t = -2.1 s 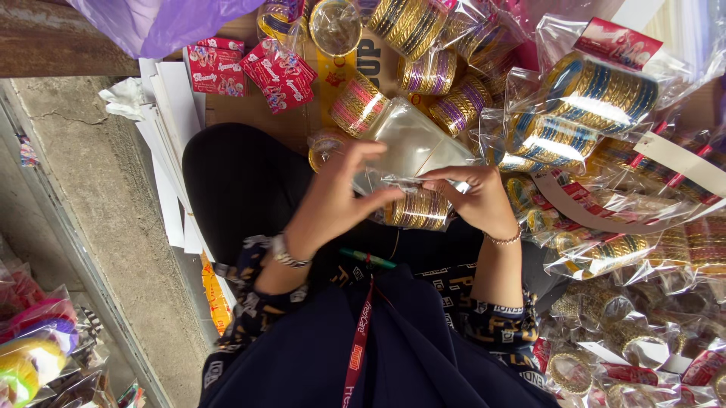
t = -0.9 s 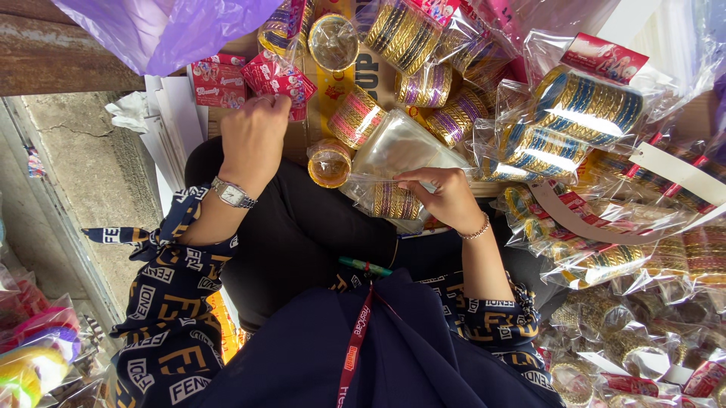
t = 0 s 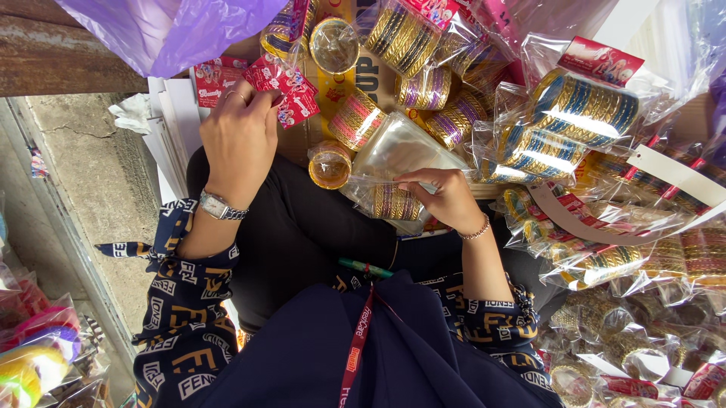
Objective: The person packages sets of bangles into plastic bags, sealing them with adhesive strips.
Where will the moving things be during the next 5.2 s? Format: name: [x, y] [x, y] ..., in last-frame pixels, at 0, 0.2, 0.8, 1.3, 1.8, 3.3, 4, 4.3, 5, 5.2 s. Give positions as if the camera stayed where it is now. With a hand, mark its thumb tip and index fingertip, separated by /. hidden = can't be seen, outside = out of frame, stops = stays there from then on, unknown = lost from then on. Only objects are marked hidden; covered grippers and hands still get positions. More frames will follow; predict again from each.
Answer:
clear bag of gold and maroon bangles: [396, 203] [396, 202] [399, 209] [404, 224] [399, 235] [401, 259] [389, 269] [393, 260] stops
red printed label card: [279, 90] [291, 102] [401, 176] [406, 206] [408, 213] [405, 249] [406, 269] [411, 259] [411, 266] [412, 265]
left hand: [277, 104]/[277, 99] [300, 107]/[289, 104] [394, 172]/[399, 174] [385, 198]/[403, 188] [394, 214]/[401, 188] [400, 216]/[400, 206] [395, 239]/[401, 233] [396, 231]/[399, 221] stops
right hand: [406, 184]/[396, 183] [406, 185]/[395, 183] [406, 191]/[395, 186] [411, 206]/[408, 201] [406, 215]/[402, 214] [425, 249]/[411, 249] [404, 258]/[407, 243] [412, 246]/[415, 236] [410, 261]/[413, 249] [407, 251]/[410, 240]

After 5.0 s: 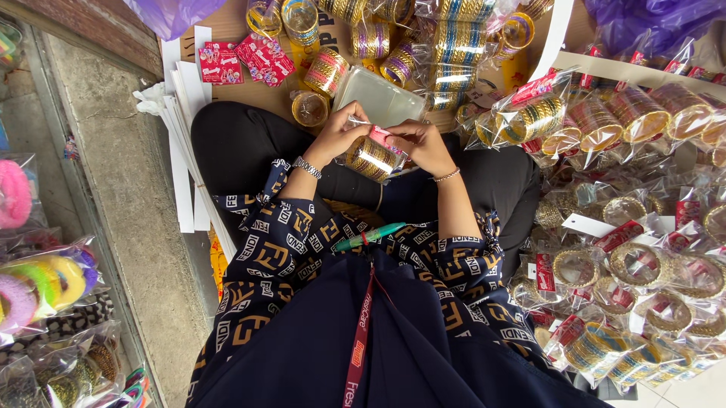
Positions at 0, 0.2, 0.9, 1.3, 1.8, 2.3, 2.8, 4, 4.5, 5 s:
clear bag of gold and maroon bangles: [371, 159] [371, 161] [376, 164] [375, 163] [374, 158] [380, 136] [374, 107] [306, 38] [326, 54] [330, 46]
red printed label card: [382, 138] [384, 143] [387, 147] [385, 144] [384, 138] [383, 114] [377, 90] [288, 28] [316, 39] [321, 34]
left hand: [369, 128]/[366, 121] [372, 131]/[367, 126] [374, 133]/[371, 128] [379, 130]/[374, 126] [378, 125]/[374, 120] [377, 118]/[374, 111] [368, 89]/[367, 87] [286, 33]/[277, 38] [316, 43]/[305, 48] [319, 37]/[310, 42]
right hand: [382, 142]/[383, 133] [380, 143]/[381, 135] [382, 144]/[381, 135] [381, 144]/[383, 133] [380, 138]/[381, 130] [383, 111]/[381, 105] [383, 96]/[378, 85] [352, 77]/[349, 61] [414, 146]/[434, 124] [419, 131]/[433, 117]

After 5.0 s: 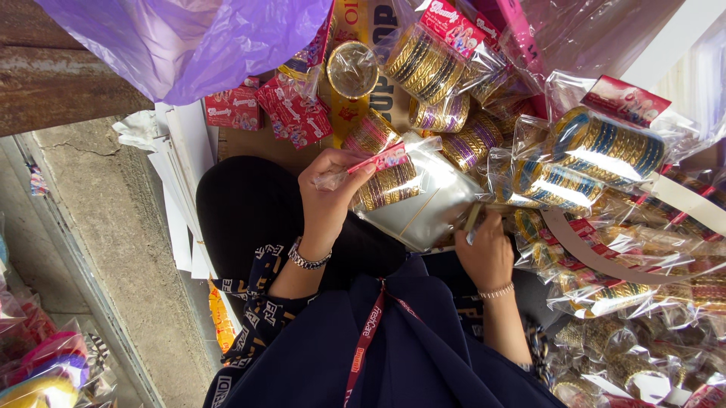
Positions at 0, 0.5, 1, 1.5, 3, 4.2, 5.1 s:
clear bag of gold and maroon bangles: [387, 181] [401, 199] [397, 211] [410, 204] [398, 193] [417, 282] [420, 283]
red printed label card: [379, 159] [417, 182] [414, 197] [424, 200] [395, 166] [431, 264] [430, 268]
small metal stapler: [473, 221] [487, 195] [453, 180] [447, 187] [446, 229] hidden hidden
left hand: [375, 165]/[361, 164] [403, 194]/[395, 187] [414, 201]/[408, 197] [423, 210]/[417, 197] [372, 178]/[362, 173] [424, 269]/[425, 252] [422, 268]/[420, 254]
right hand: [463, 234]/[483, 216] [476, 188]/[488, 178] [453, 170]/[450, 165] [494, 160]/[463, 161] [441, 243]/[451, 219] [439, 268]/[440, 259] [437, 276]/[440, 273]

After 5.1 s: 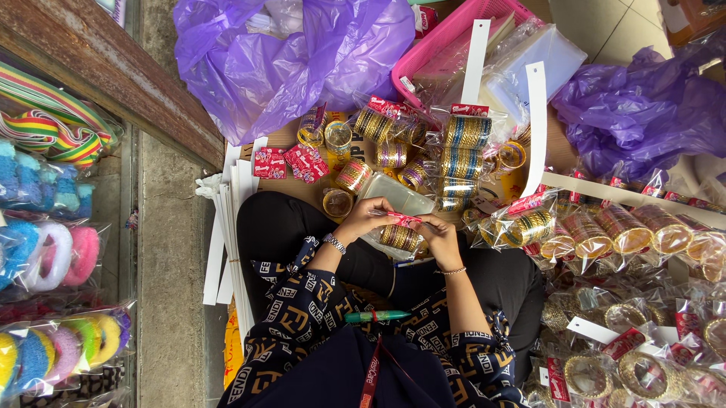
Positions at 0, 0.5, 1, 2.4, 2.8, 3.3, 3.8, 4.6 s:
clear bag of gold and maroon bangles: [400, 236] [408, 233] [412, 231] [397, 241] [395, 246] [347, 203] [301, 166] [291, 150]
red printed label card: [404, 220] [413, 217] [420, 211] [398, 226] [398, 229] [332, 196] [280, 152] [277, 140]
left hand: [398, 221]/[395, 213] [370, 187]/[367, 180] [330, 174]/[328, 170] [397, 234]/[398, 225] [394, 237]/[395, 228] [335, 207]/[330, 204] [278, 169]/[275, 171] [278, 157]/[276, 155]
right hand: [410, 225]/[411, 221] [419, 221]/[424, 215] [427, 216]/[430, 212] [406, 233]/[407, 228] [407, 240]/[407, 234] [411, 227]/[414, 214] [396, 241]/[415, 209] [408, 232]/[411, 212]

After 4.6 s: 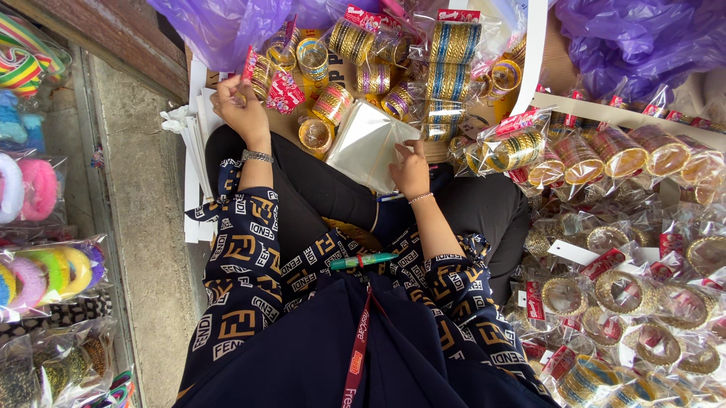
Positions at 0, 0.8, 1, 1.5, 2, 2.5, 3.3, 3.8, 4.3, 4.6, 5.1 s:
clear bag of gold and maroon bangles: [262, 77] [273, 83] [276, 88] stops
red printed label card: [247, 67] [237, 88] [241, 93] stops
stack of gold bangles: hidden hidden hidden hidden hidden [614, 0] [381, 154] [366, 148] [363, 138] [368, 140] [372, 141]
white strip of blue and gold bangle packs: [448, 80] [448, 80] [448, 80] [448, 80] [448, 80] [448, 80] [448, 80] [448, 80] [443, 82] [443, 74] [450, 62]
left hand: [244, 81]/[241, 78] [271, 107]/[266, 98] [317, 135]/[311, 113] [389, 171]/[383, 144] [389, 171]/[385, 144] [389, 174]/[384, 148] [378, 156]/[371, 140] [353, 145]/[355, 145] [350, 142]/[345, 135] [356, 141]/[353, 135] [361, 141]/[352, 135]
right hand: [393, 166]/[397, 144] [387, 164]/[388, 151] [438, 160]/[432, 159] [544, 48]/[556, 29] [514, 65]/[525, 43] [588, 15]/[628, 6] [371, 179]/[385, 165] [397, 161]/[411, 148] [406, 124]/[476, 98] [404, 96]/[461, 40] [418, 102]/[456, 18]

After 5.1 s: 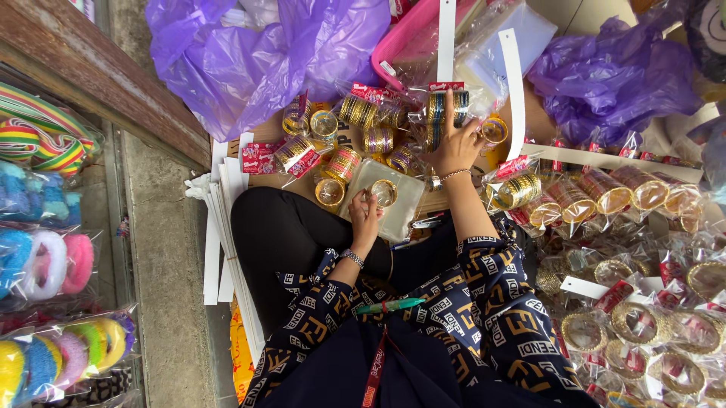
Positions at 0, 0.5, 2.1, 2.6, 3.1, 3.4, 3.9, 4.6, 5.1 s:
white strip of blue and gold bangle packs: [446, 122] [449, 140] [448, 197] [532, 253] [692, 196] [623, 107] [532, 83] stops
stack of gold and dark bangles: hidden hidden [419, 137] [419, 137] [419, 137] [419, 137] [419, 137] [419, 137] [449, 164]
right hand: [423, 158]/[451, 91] [422, 168]/[456, 127] [423, 222]/[453, 198] [643, 301]/[693, 256] [668, 195]/outside [586, 147]/[648, 81] [546, 117]/[551, 56] [416, 141]/[418, 139] [436, 186]/[442, 172]

